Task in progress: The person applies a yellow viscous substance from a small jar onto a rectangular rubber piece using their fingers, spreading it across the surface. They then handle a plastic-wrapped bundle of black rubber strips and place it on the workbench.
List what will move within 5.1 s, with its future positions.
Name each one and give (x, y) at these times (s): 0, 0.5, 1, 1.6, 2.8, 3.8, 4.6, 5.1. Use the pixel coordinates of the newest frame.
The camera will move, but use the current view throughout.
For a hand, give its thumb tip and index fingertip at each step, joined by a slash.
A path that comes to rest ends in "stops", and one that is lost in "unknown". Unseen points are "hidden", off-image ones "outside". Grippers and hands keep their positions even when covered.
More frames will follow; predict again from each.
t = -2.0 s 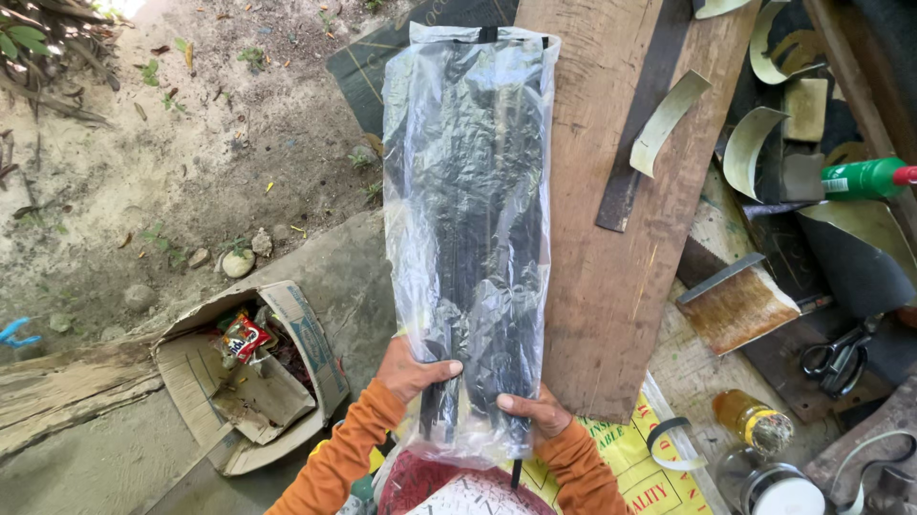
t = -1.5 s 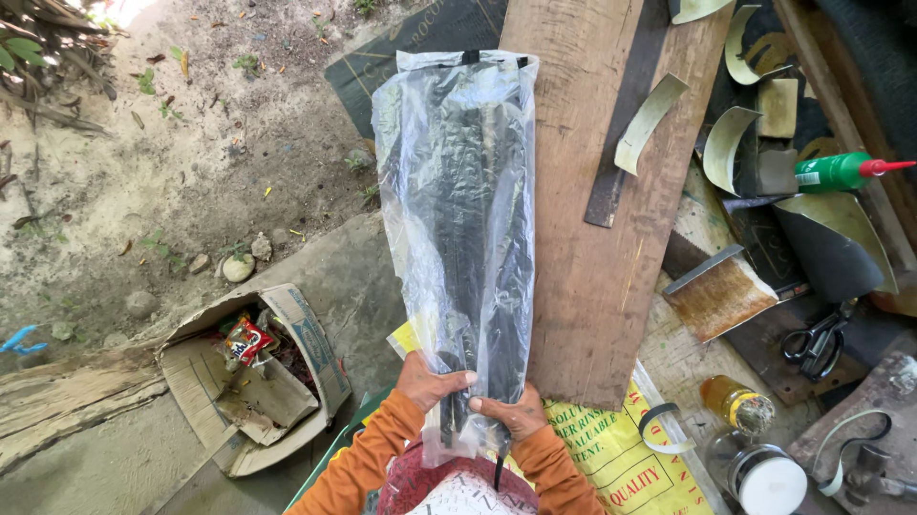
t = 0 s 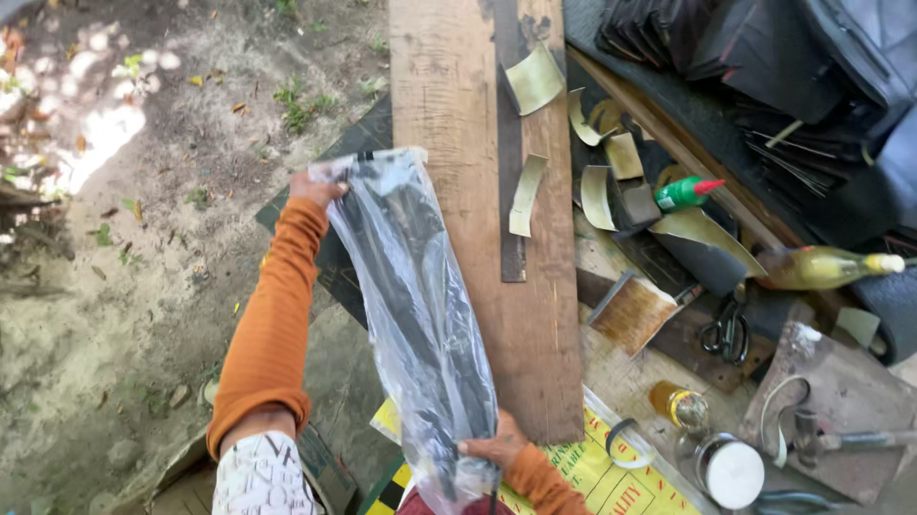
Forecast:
plastic-wrapped bundle of black rubber strips: (415, 322) (350, 231) (355, 215) (348, 215) (347, 248) (339, 237) (411, 215) (411, 215)
narrow curved pale rubber strip: (527, 193) (527, 193) (527, 193) (527, 193) (527, 193) (527, 193) (556, 189) (626, 289)
left hand: (356, 183)/(342, 167) (312, 88)/(308, 72) (309, 101)/(267, 83) (297, 162)/(281, 142) (327, 339)/(315, 327) (312, 326)/(298, 320) (553, 206)/(533, 197) (592, 299)/(582, 289)
right hand: (462, 451)/(465, 417) (368, 348)/(382, 337) (411, 352)/(413, 361) (389, 182)/(376, 140) (406, 330)/(417, 297) (415, 114)/(413, 81) (615, 429)/(619, 404) (731, 435)/(732, 432)

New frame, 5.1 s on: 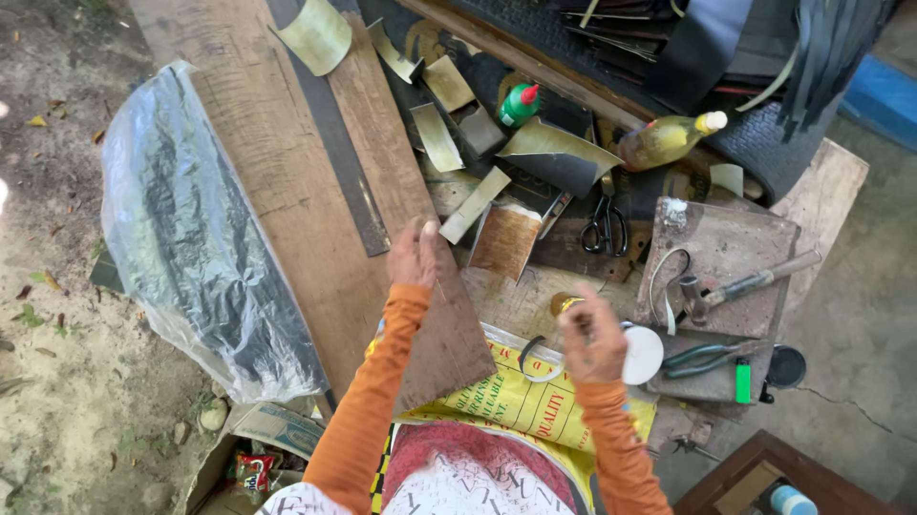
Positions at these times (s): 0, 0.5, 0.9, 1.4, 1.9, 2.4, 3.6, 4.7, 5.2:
narrow curved pale rubber strip: (474, 205) (510, 182) stops
rectangular piece coated in brown glue: (504, 240) (506, 230) (507, 234) (483, 94) (499, 44) stops
silver utility knife: (555, 213) (555, 213) (555, 213) (555, 213) (555, 213) (572, 183) (391, 207) stops
black-handled scissors: (605, 215) (605, 215) (605, 215) (605, 215) (605, 215) (605, 215) (605, 215) (605, 215) (616, 193)
dark tapered saw blade: (562, 245) (562, 245) (562, 245) (562, 245) (562, 245) (562, 245) (562, 245) (554, 217) (549, 215)
left hand: (432, 233)/(426, 225) (543, 264)/(528, 252) (539, 266)/(529, 258) (481, 144)/(475, 145) (573, 251)/(590, 230) (580, 227)/(575, 206) (518, 243)/(542, 198) (503, 231)/(518, 194) (502, 232)/(514, 194)
right hand: (569, 317)/(574, 312) (609, 252)/(633, 218) (608, 250)/(636, 207) (627, 248)/(641, 214) (637, 255)/(645, 222) (654, 270)/(667, 242) (578, 309)/(616, 261) (632, 251)/(665, 228) (608, 226)/(636, 186)

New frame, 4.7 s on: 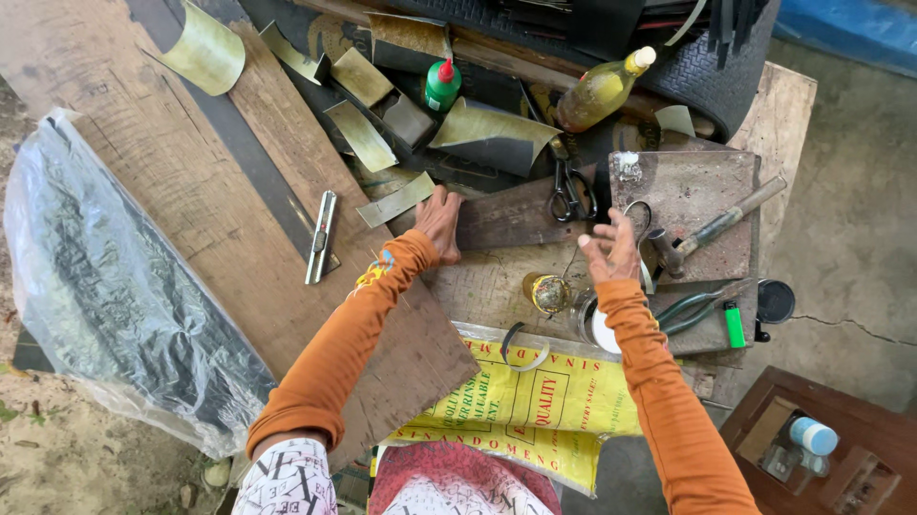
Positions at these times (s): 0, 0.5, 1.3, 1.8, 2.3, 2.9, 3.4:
silver utility knife: (321, 237) (321, 237) (321, 237) (321, 237) (321, 237) (328, 248) (346, 197)
black-handled scissors: (566, 180) (559, 178) (621, 194) (640, 184) (636, 227) (589, 241) (589, 241)
dark tapered saw blade: (502, 217) (494, 216) (521, 224) (605, 259) (412, 326) (251, 365) (251, 365)
left hand: (449, 243)/(457, 202) (448, 245)/(453, 203) (467, 251)/(478, 203) (559, 278)/(592, 227) (390, 343)/(424, 291) (309, 332)/(324, 293) (341, 224)/(328, 215)
right hand: (583, 242)/(612, 211) (554, 220)/(573, 175) (674, 228)/(706, 193) (702, 210)/(718, 174) (680, 245)/(682, 216) (664, 220)/(671, 221) (415, 374)/(400, 341)

